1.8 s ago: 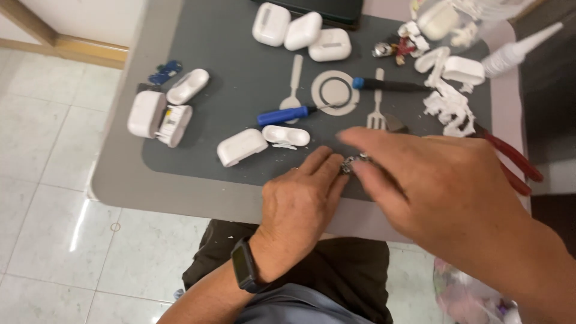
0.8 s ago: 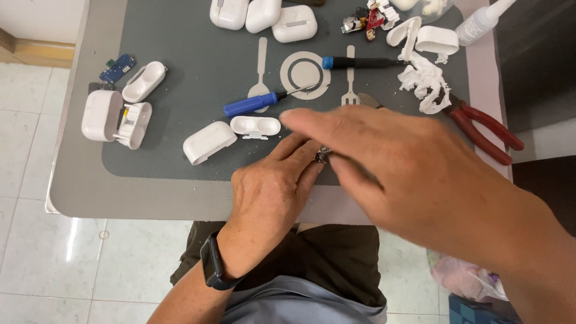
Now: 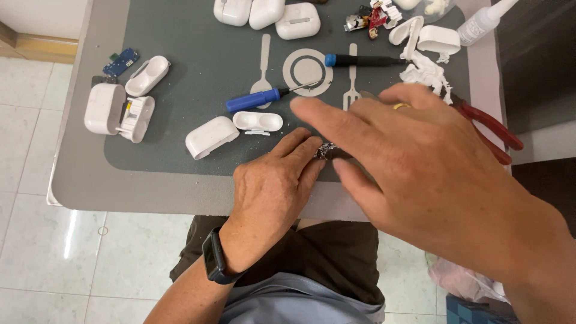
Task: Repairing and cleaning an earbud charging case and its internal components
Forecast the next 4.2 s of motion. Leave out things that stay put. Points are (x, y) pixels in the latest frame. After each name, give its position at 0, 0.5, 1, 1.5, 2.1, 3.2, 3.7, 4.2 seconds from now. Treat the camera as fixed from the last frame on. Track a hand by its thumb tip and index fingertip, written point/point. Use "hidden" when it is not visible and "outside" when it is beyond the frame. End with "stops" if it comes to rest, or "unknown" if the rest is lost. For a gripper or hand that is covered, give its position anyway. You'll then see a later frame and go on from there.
left hand: (316, 157)/(318, 140) (316, 159)/(316, 142) (316, 158)/(315, 139) (318, 161)/(316, 137) (322, 159)/(327, 149) (318, 77)/(313, 90) (326, 41)/(319, 43) (398, 283)/(357, 291)
right hand: (339, 144)/(301, 105) (352, 142)/(303, 102) (347, 138)/(310, 109) (350, 134)/(322, 114) (357, 126)/(323, 116) (518, 148)/(519, 133) (517, 148)/(516, 134) (508, 149)/(528, 129)

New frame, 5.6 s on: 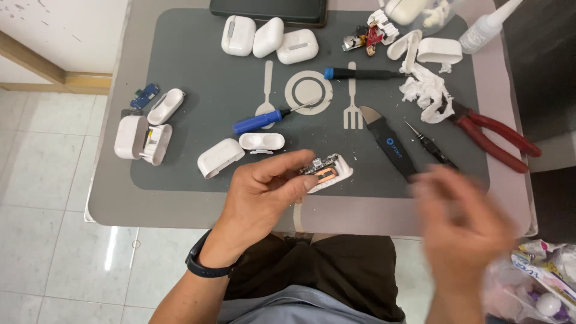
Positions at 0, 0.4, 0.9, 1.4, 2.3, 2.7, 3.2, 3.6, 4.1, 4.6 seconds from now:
white inner case housing: (332, 176) (332, 185) (335, 182) (345, 178) (352, 182) (352, 179) (350, 182) (365, 184) (364, 186) (371, 189)
circuit board assembly with copper coil: (321, 168) (321, 179) (319, 178) (311, 171) (276, 169) stops
small gray plastic bracket: hidden hidden hidden (341, 177) (352, 182) (341, 183) (326, 173) (331, 181) (344, 181) (342, 183)
left hand: (312, 182)/(313, 156) (318, 191)/(325, 178) (315, 185)/(324, 185) (305, 176)/(318, 164) (301, 192)/(291, 168) (344, 192)/(344, 177) (328, 184)/(330, 175) (315, 182)/(333, 173) (331, 188)/(340, 172) (329, 188)/(338, 174)
right hand: (416, 183)/(427, 163) (338, 191)/(336, 164) (343, 185)/(344, 155) (356, 184)/(358, 152) (359, 190)/(357, 170) (353, 194)/(366, 155) (359, 190)/(370, 156) (378, 187)/(377, 155) (381, 191)/(377, 157) (390, 188)/(380, 156)

